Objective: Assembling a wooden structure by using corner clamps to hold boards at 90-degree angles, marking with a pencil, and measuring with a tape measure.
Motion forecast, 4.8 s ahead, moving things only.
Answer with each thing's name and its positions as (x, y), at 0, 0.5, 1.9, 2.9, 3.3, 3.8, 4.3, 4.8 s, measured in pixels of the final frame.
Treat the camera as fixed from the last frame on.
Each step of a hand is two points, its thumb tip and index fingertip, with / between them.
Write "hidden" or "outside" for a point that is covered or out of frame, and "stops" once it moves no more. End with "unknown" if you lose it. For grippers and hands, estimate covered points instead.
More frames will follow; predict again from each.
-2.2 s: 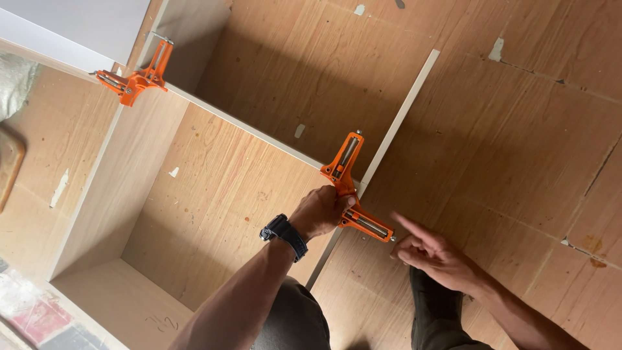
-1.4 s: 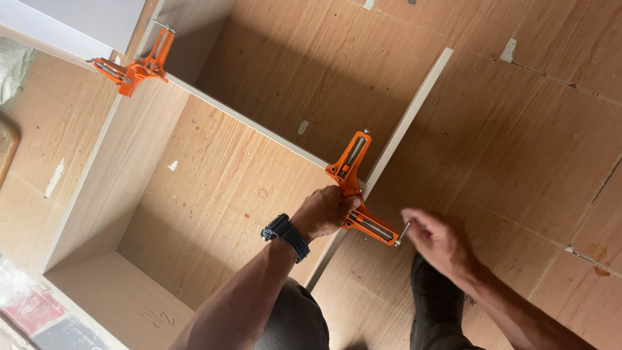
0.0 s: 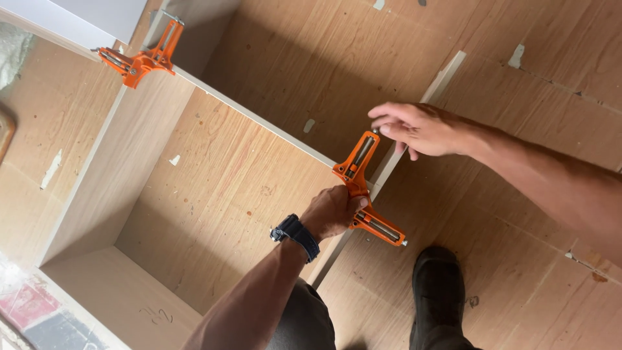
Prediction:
left hand: (375, 195)/(353, 212) (375, 194)/(354, 209) (376, 192)/(356, 207) (373, 196)/(356, 208) (377, 197)/(359, 206) (380, 198)/(365, 204) stops
right hand: (387, 128)/(374, 121) (370, 112)/(361, 114) (373, 118)/(366, 118) (383, 143)/(371, 134) (378, 142)/(372, 128) (374, 218)/(373, 215) (370, 218)/(376, 215) (377, 226)/(378, 219)

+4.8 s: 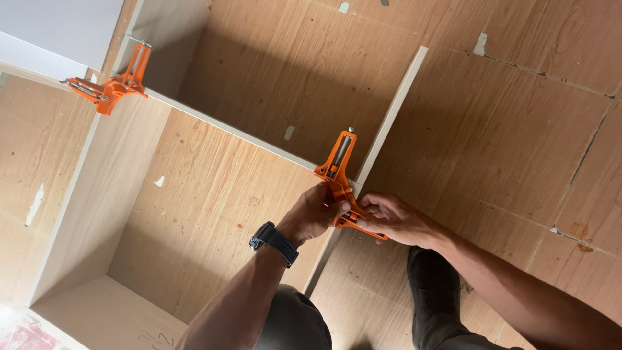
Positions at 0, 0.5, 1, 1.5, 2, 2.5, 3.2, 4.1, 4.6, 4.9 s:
right hand: (358, 226)/(359, 218) (390, 262)/(393, 255) (385, 258)/(381, 226) (388, 241)/(383, 219) (390, 241)/(380, 239) (391, 235)/(383, 269) (384, 246)/(388, 217) (389, 244)/(387, 255) (380, 255)/(391, 247) (384, 248)/(397, 227)

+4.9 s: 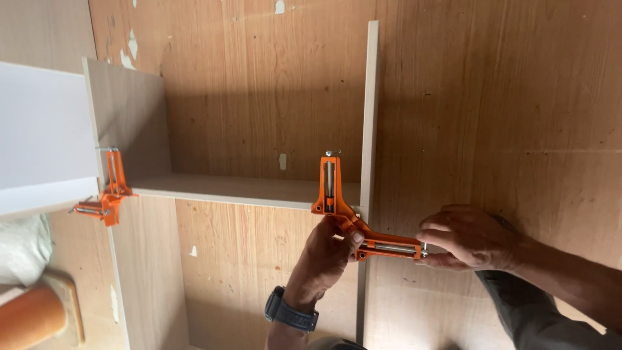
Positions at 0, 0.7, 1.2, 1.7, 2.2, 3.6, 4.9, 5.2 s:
left hand: (359, 231)/(359, 224) (359, 229)/(356, 228) (360, 233)/(357, 227) (358, 234)/(355, 231) (357, 233)/(358, 227) (363, 227)/(356, 229) (353, 221)/(351, 224) (347, 226)/(348, 223)
right hand: (420, 259)/(424, 236) (421, 255)/(425, 231) (425, 259)/(419, 227) (416, 267)/(421, 225) (424, 264)/(418, 230) (424, 263)/(395, 235) (329, 140)/(334, 152) (322, 146)/(334, 145)

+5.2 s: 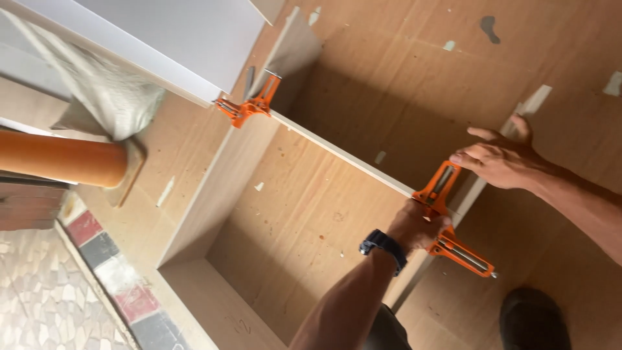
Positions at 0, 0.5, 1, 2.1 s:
left hand: (447, 218)/(446, 218) (449, 219)/(432, 211) (448, 218)/(431, 214) (451, 207)/(435, 218)
right hand: (454, 153)/(454, 161) (452, 150)/(466, 169) (443, 146)/(480, 183) unknown

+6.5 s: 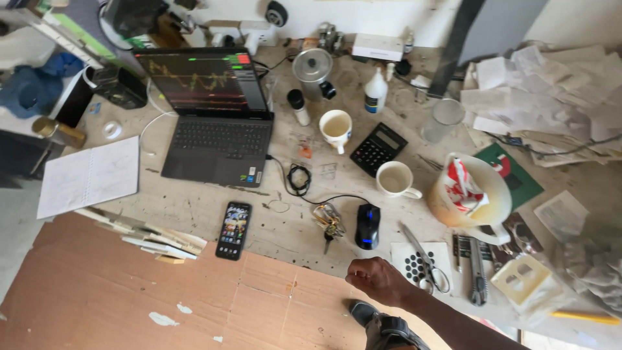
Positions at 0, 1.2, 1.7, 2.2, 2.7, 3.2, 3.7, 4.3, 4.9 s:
black tape measure with yellow blade: hidden hidden hidden hidden (118, 343) (118, 343) (118, 343) outside outside
right hand: (348, 277)/(353, 284) (176, 312)/(187, 314) (116, 306)/(125, 302) outside outside outside outside outside outside

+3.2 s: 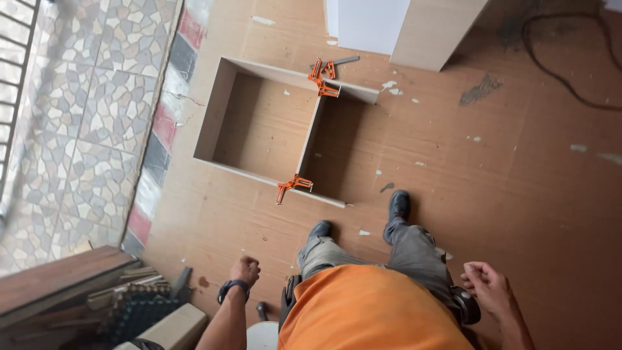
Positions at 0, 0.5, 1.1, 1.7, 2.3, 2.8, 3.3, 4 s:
black tape measure with yellow blade: (466, 305) (466, 305) (496, 73) (415, 183) (384, 197) (370, 206) (370, 205) (375, 212)
left hand: (254, 262)/(263, 261) (338, 235)/(340, 234) (373, 159)/(378, 158) (377, 180)/(380, 189) (376, 264)/(378, 268) unknown
right hand: (467, 264)/(464, 266) (522, 174)/(520, 178) (491, 72)/(484, 87) (410, 186)/(388, 182) (378, 198)/(381, 195) (360, 207)/(363, 203) stops

